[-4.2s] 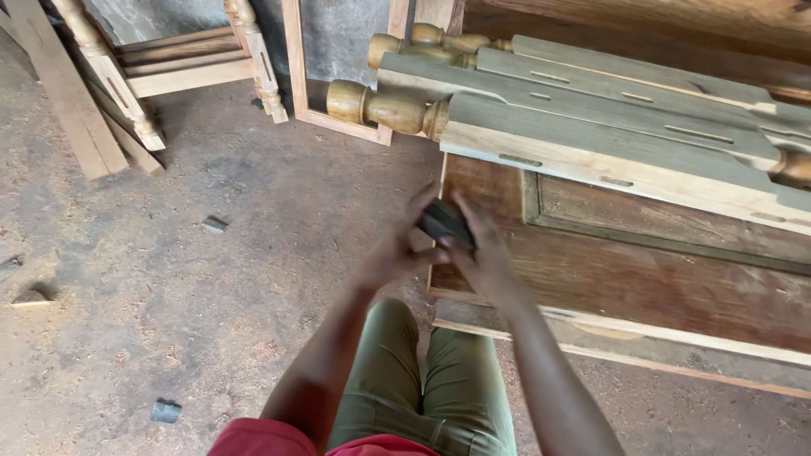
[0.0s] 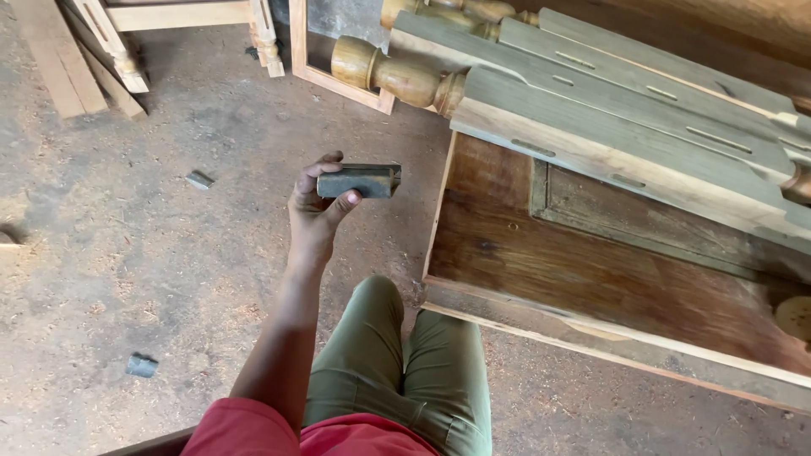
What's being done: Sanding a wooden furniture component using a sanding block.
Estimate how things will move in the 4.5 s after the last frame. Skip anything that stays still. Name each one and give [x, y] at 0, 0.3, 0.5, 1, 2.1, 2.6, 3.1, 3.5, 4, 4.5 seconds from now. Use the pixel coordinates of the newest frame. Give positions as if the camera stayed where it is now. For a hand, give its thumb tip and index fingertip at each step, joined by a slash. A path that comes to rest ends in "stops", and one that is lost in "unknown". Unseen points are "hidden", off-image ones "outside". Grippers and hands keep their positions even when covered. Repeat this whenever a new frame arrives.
dark sanding block: [359, 181] [367, 183] [369, 180] [357, 170] [575, 193] [630, 223] [476, 187] [694, 228] [541, 183] [722, 229]
wooden leg with turned end: hidden [739, 287] [762, 284] [647, 261] [692, 272] [657, 259] [602, 251] [596, 239] [601, 245] [604, 244]
left hand: [355, 197]/[338, 168] [365, 200]/[348, 169] [367, 197]/[350, 168] [355, 191]/[335, 160] [561, 226]/[566, 148] [511, 260]/[515, 208] [435, 236]/[438, 186] [439, 228]/[438, 178] stops

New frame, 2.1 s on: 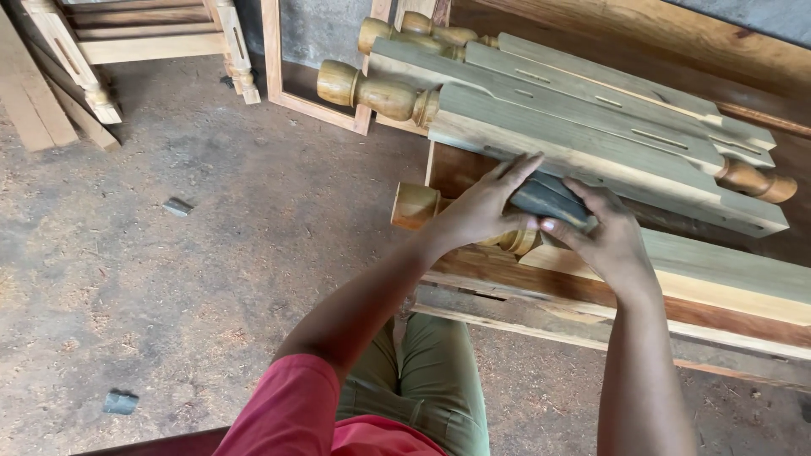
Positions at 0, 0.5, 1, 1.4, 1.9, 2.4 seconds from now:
dark sanding block: [550, 201] [602, 228] [459, 199] [658, 231] [518, 194] [682, 231]
wooden leg with turned end: [659, 269] [627, 260] [579, 253] [573, 243] [577, 248] [580, 247]
left hand: [540, 233]/[540, 160] [496, 268]/[495, 218] [422, 246]/[423, 199] [426, 239]/[423, 192] stops
right hand: [547, 233]/[562, 188] [596, 237]/[628, 221] [455, 222]/[466, 194] [646, 238]/[657, 230] [507, 205]/[514, 185] [671, 234]/[687, 235]

